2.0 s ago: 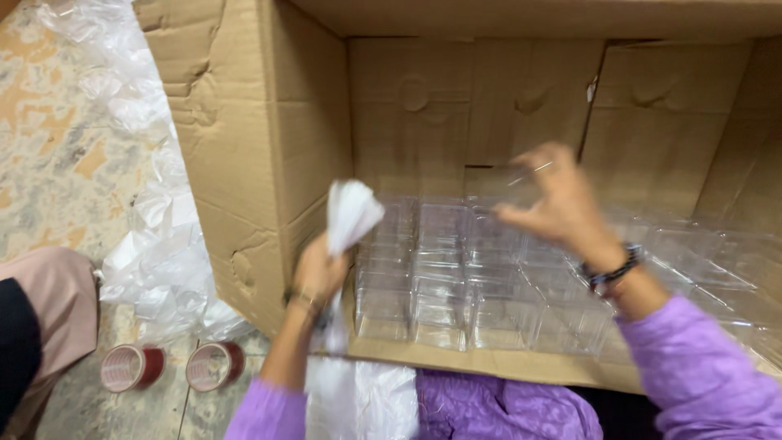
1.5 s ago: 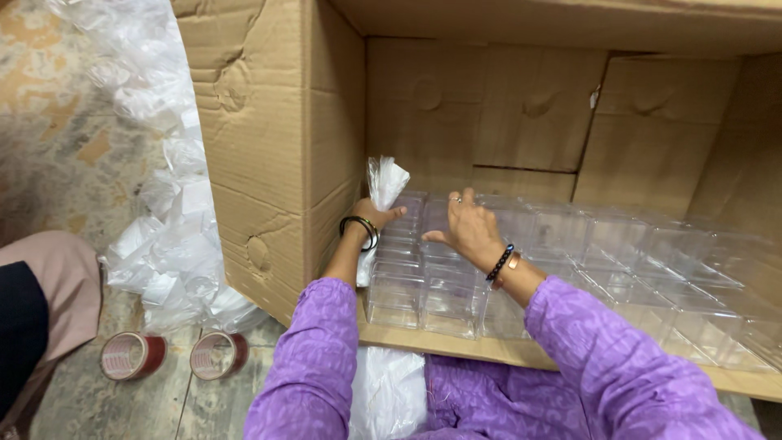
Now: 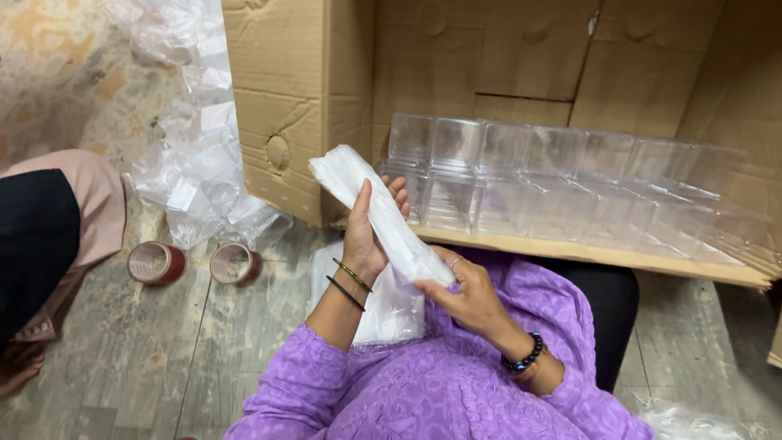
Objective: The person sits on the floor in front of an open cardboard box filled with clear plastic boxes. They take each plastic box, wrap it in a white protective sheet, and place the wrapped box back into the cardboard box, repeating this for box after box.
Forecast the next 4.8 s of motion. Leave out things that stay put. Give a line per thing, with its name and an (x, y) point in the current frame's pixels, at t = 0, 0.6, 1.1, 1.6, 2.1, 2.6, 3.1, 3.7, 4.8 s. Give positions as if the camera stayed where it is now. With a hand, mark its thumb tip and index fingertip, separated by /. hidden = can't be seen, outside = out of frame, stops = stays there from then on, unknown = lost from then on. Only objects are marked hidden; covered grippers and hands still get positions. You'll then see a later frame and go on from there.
bunch of thin white plastic bags: (381, 220) (384, 252) (379, 258) (396, 245) (383, 261) (376, 278) (393, 285) (393, 294) (351, 278)
left hand: (364, 182)/(387, 177) (356, 212)/(376, 201) (361, 228)/(378, 210) (378, 222)/(390, 222) (361, 236)/(367, 228) (361, 248)/(379, 260) (386, 240)/(388, 237) (394, 257)/(389, 247) (362, 223)/(363, 229)
right hand: (423, 286)/(425, 254) (438, 264)/(422, 267) (421, 250)/(414, 249) (405, 289)/(405, 237) (391, 269)/(388, 246) (374, 273)/(380, 272) (416, 252)/(414, 243) (422, 252)/(415, 246) (430, 224)/(429, 218)

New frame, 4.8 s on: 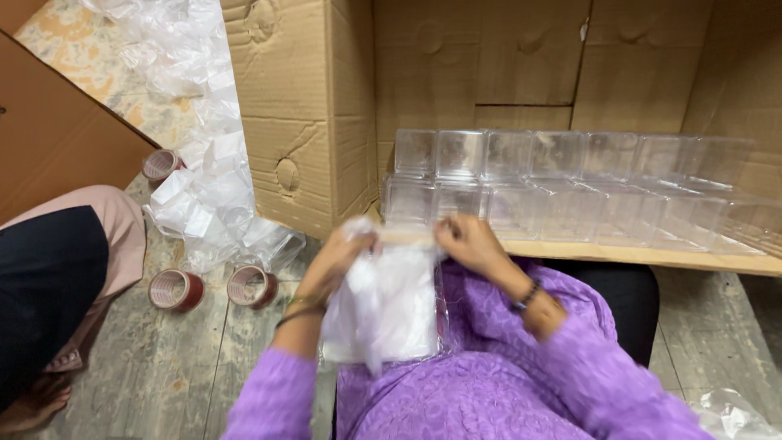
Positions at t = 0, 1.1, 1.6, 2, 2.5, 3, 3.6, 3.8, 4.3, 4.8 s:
bunch of thin white plastic bags: (364, 293) (359, 355) (356, 400) (254, 272) (249, 325) (332, 363) (345, 322) (394, 261) (385, 247) (367, 332)
clear plastic box: (457, 202) (384, 283) (408, 324) (204, 186) (201, 199) (201, 199) (201, 199) (201, 199) (201, 199) hidden
clear plastic box: (408, 200) (408, 200) (408, 200) (408, 200) (408, 200) (410, 200) (471, 204) (533, 236) (558, 315) (558, 315)
clear plastic box: hidden hidden hidden hidden hidden hidden hidden (410, 196) (433, 211) (396, 271)
thin translucent plastic bag: (406, 263) (365, 298) (417, 348) (211, 195) (201, 201) (201, 201) (201, 201) (201, 201) (201, 201) hidden
left hand: (372, 238)/(374, 244) (355, 294)/(362, 278) (381, 329)/(403, 314) (186, 191)/(213, 192) (269, 267)/(258, 278) (356, 320)/(335, 317) (358, 272)/(359, 273) (427, 215)/(418, 211) (414, 189)/(402, 191) (365, 284)/(372, 235)
right hand: (440, 235)/(439, 230) (416, 262)/(418, 268) (388, 269)/(385, 262) (417, 291)/(418, 279) (452, 233)/(456, 224) (407, 227)/(408, 171) (474, 216)/(487, 170) (547, 249)/(566, 211) (519, 273)/(547, 237) (409, 284)/(406, 243)

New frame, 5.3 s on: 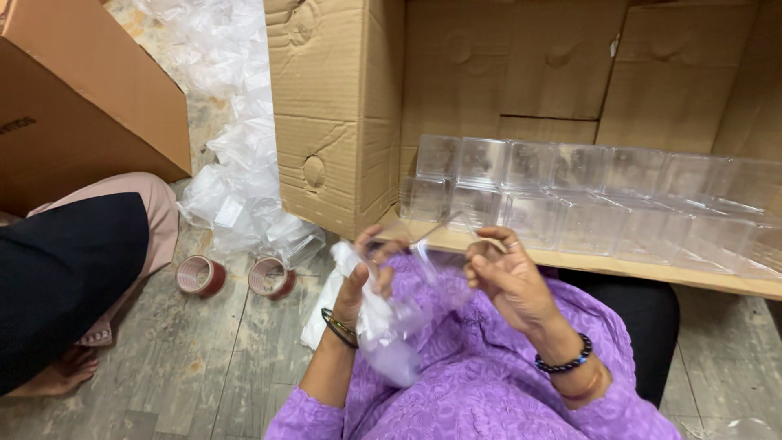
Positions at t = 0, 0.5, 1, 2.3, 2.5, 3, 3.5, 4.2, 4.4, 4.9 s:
bunch of thin white plastic bags: (379, 318) (403, 320) (407, 334) (406, 337) (408, 337) (402, 340) (399, 350) (330, 322) (373, 289) (417, 260)
clear plastic box: hidden hidden hidden hidden hidden hidden hidden hidden (545, 314) (535, 238)
clear plastic box: (430, 263) (435, 272) (437, 273) (439, 286) (441, 287) (437, 293) (431, 305) (523, 228) (533, 222) (533, 222)
left hand: (364, 268)/(381, 228) (419, 290)/(405, 234) (439, 312)/(424, 246) (444, 323)/(427, 250) (443, 321)/(429, 253) (439, 326)/(428, 257) (434, 332)/(422, 268) (342, 276)/(346, 276) (401, 247)/(391, 246) (458, 223)/(441, 223)
right hand: (478, 265)/(479, 234) (438, 304)/(452, 240) (442, 315)/(456, 250) (460, 329)/(457, 264) (457, 331)/(456, 264) (447, 335)/(447, 273) (435, 347)/(435, 288) (505, 259)/(526, 248) (518, 308)/(553, 295) (553, 260)/(552, 222)

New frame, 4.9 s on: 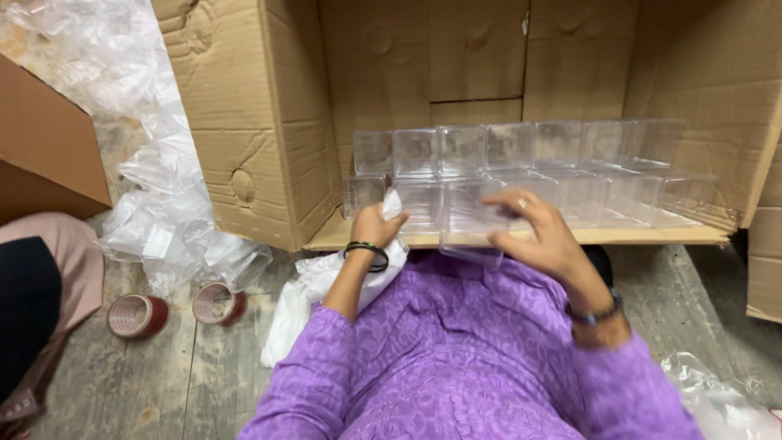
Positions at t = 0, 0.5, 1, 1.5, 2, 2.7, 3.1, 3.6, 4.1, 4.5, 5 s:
bunch of thin white plastic bags: (373, 257) (368, 284) (400, 303) (389, 307) (360, 349) (375, 305) (357, 368) (216, 297) (323, 281) (375, 293) (381, 312)
clear plastic box: (474, 220) (424, 214) (425, 213) (425, 213) (425, 213) (424, 227) (406, 293) (164, 214) (158, 216) stops
thin translucent plastic bag: hidden hidden hidden (385, 327) (403, 335) (410, 260) (402, 313) (170, 222) (158, 219) stops
left hand: (407, 215)/(391, 217) (336, 217)/(356, 216) (399, 253)/(395, 254) (398, 259)/(397, 257) (384, 287)/(397, 291) (392, 235)/(397, 229) (385, 290)/(407, 288) (150, 210)/(172, 218) (295, 241)/(308, 227) (374, 261)/(372, 262) (392, 259)/(383, 281)
right hand: (494, 238)/(488, 202) (409, 211)/(390, 175) (432, 260)/(429, 241) (428, 259)/(422, 255) (438, 274)/(437, 275) (461, 217)/(464, 234) (423, 242)/(421, 245) (414, 266)/(417, 269) (342, 282)/(336, 251) (397, 265)/(392, 263) (425, 251)/(418, 261)

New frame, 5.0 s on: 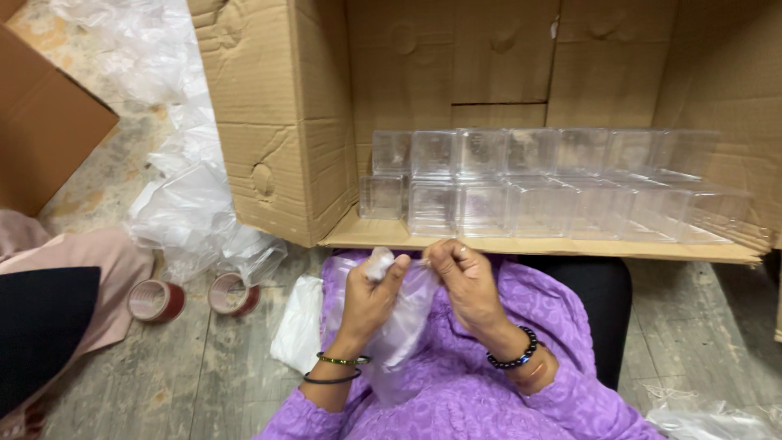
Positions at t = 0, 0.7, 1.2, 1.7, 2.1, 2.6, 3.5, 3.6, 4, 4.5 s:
bunch of thin white plastic bags: (391, 312) (385, 267) (350, 322) (339, 355) (314, 381) (313, 319) (403, 305) (402, 305) (368, 337) (430, 259)
clear plastic box: (434, 208) (428, 209) (376, 261) (358, 283) (308, 300) (263, 258) stops
thin translucent plastic bag: (409, 312) (402, 194) (339, 244) (347, 281) (307, 308) (263, 260) stops
thin translucent plastic bag: hidden hidden hidden hidden hidden hidden hidden hidden (436, 342) (488, 171)
left hand: (405, 260)/(395, 282) (406, 204)/(407, 191) (347, 252)/(348, 244) (329, 294)/(342, 289) (286, 314)/(315, 315) (262, 255)/(266, 272) (411, 271)/(397, 272) (411, 266)/(405, 266) (390, 283)/(394, 297) (453, 187)/(453, 186)
right hand: (439, 254)/(431, 263) (455, 198)/(460, 198) (420, 247)/(419, 245) (389, 263)/(387, 269) (366, 291)/(370, 282) (394, 289)/(396, 276) (434, 264)/(427, 267) (434, 266)/(428, 269) (475, 289)/(473, 288) (511, 197)/(512, 195)

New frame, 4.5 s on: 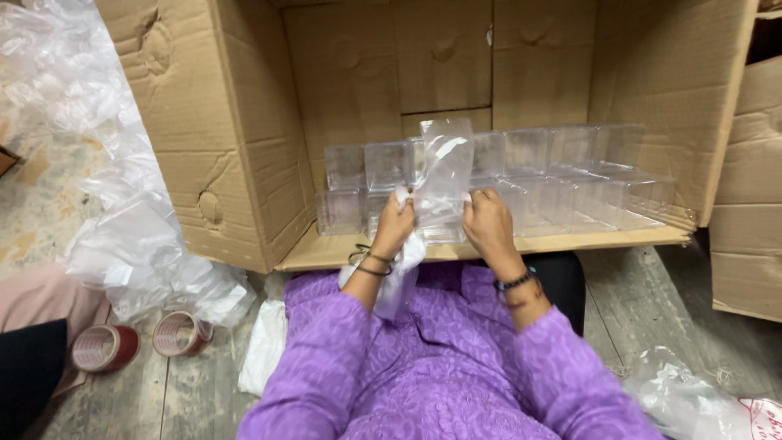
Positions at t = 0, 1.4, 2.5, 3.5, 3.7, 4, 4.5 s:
bunch of thin white plastic bags: (397, 269) (300, 392) (366, 314) (431, 262) (442, 267) (433, 275) (315, 396)
clear plastic box: (440, 214) (249, 307) (218, 291) stops
clear plastic box: hidden (433, 211) (433, 211) (479, 213) (482, 212) (473, 216) (315, 315)
thin translucent plastic bag: (442, 177) (252, 313) (216, 302) stops
thin translucent plastic bag: hidden hidden hidden (459, 227) (450, 187) (446, 187) (273, 307)
left hand: (412, 195)/(412, 194) (251, 326)/(260, 311) (368, 271)/(359, 283) (455, 191)/(453, 193) (457, 199)/(462, 198) (441, 197)/(449, 207) (282, 316)/(291, 311)
right hand: (468, 201)/(469, 198) (335, 325)/(334, 317) (390, 275)/(386, 276) (507, 196)/(511, 191) (511, 198)/(513, 198) (504, 203)/(508, 210) (344, 292)/(346, 299)

